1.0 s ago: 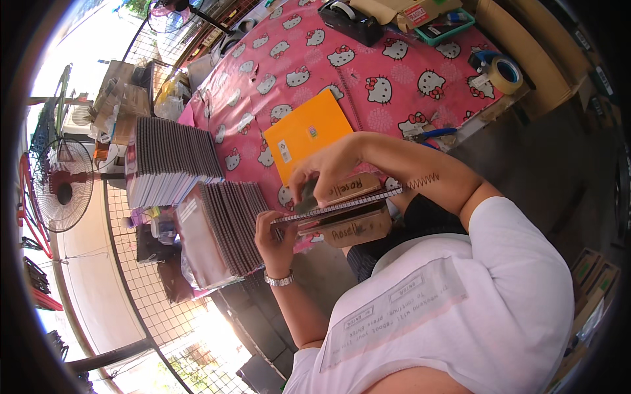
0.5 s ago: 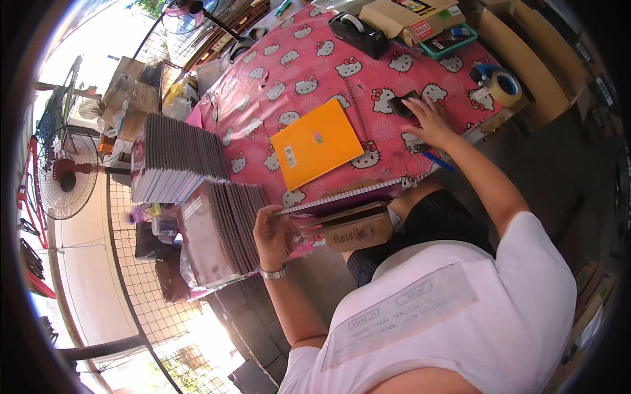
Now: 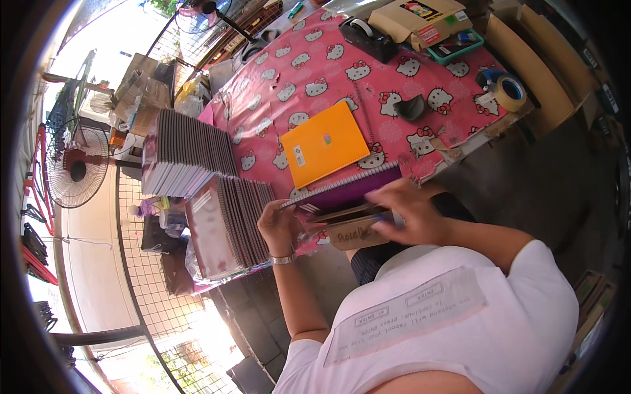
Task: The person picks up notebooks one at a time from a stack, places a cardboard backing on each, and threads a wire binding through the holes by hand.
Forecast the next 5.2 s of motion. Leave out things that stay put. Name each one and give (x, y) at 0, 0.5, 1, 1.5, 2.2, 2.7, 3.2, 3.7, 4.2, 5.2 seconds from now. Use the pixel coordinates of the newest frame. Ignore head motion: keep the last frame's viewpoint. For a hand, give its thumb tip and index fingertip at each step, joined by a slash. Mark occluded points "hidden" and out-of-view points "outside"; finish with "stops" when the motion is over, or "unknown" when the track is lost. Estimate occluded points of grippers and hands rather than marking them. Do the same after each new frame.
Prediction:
purple spiral notebook: (345, 192) (353, 178) (224, 186) (260, 135) (246, 149) (217, 236) (219, 230) stops
orange notebook: (324, 145) (324, 145) (324, 145) (324, 145) (324, 145) (324, 145) (317, 135) (328, 133) (326, 138) (338, 193)
blue-handled pliers: (386, 218) (306, 214) (368, 173) (253, 224) (240, 232) (408, 157) hidden hidden hidden hidden
spiral wire coil: (366, 114) (366, 114) (366, 114) (366, 114) (366, 114) (366, 114) (366, 114) (366, 114) (366, 114) (355, 106)
left hand: (293, 206)/(288, 201) (288, 212)/(288, 203) (202, 248)/(197, 252) (233, 202)/(223, 208) (215, 224)/(209, 229) (200, 276)/(192, 280) (329, 173)/(322, 158) (334, 173)/(335, 160) (285, 149)/(289, 143) (358, 207)/(357, 199)
right hand: (383, 221)/(378, 191) (314, 227)/(303, 207) (367, 196)/(358, 171) (273, 235)/(250, 203) (262, 238)/(254, 230) (407, 162)/(402, 146) (357, 160)/(356, 156) (365, 159)/(359, 156) (346, 136)/(344, 126) (355, 103)/(359, 96)

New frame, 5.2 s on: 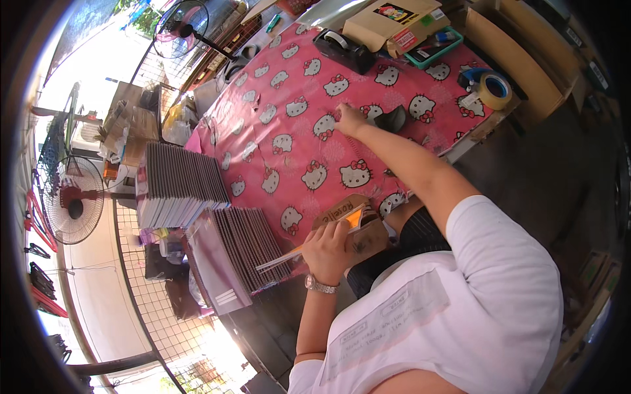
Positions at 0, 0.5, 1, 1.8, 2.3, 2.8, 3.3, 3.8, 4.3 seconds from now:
orange notebook: (311, 241) (300, 249) (298, 251) (300, 253) (301, 255) (300, 254) (308, 245) (297, 254) (286, 256)
dark curved rubber piece: (392, 119) (392, 119) (392, 119) (392, 119) (392, 119) (392, 119) (367, 145) (349, 214) (330, 212)
spiral wire coil: (337, 122) (357, 208) (360, 207) (358, 207) (358, 211) (354, 213) (354, 215) (357, 224) (341, 227)
left hand: (346, 230)/(344, 223) (346, 219)/(340, 215) (339, 218)/(337, 210) (343, 217)/(338, 206) (347, 219)/(340, 211) (348, 220)/(340, 207) (351, 234)/(338, 229) (341, 233)/(325, 231) (339, 237)/(322, 231)
right hand: (337, 119)/(340, 111) (381, 196)/(356, 198) (372, 199)/(350, 201) (361, 208)/(346, 201) (365, 210)/(351, 203) (361, 213)/(352, 202) (368, 156)/(365, 138) (358, 224)/(335, 222) (350, 233)/(326, 231)

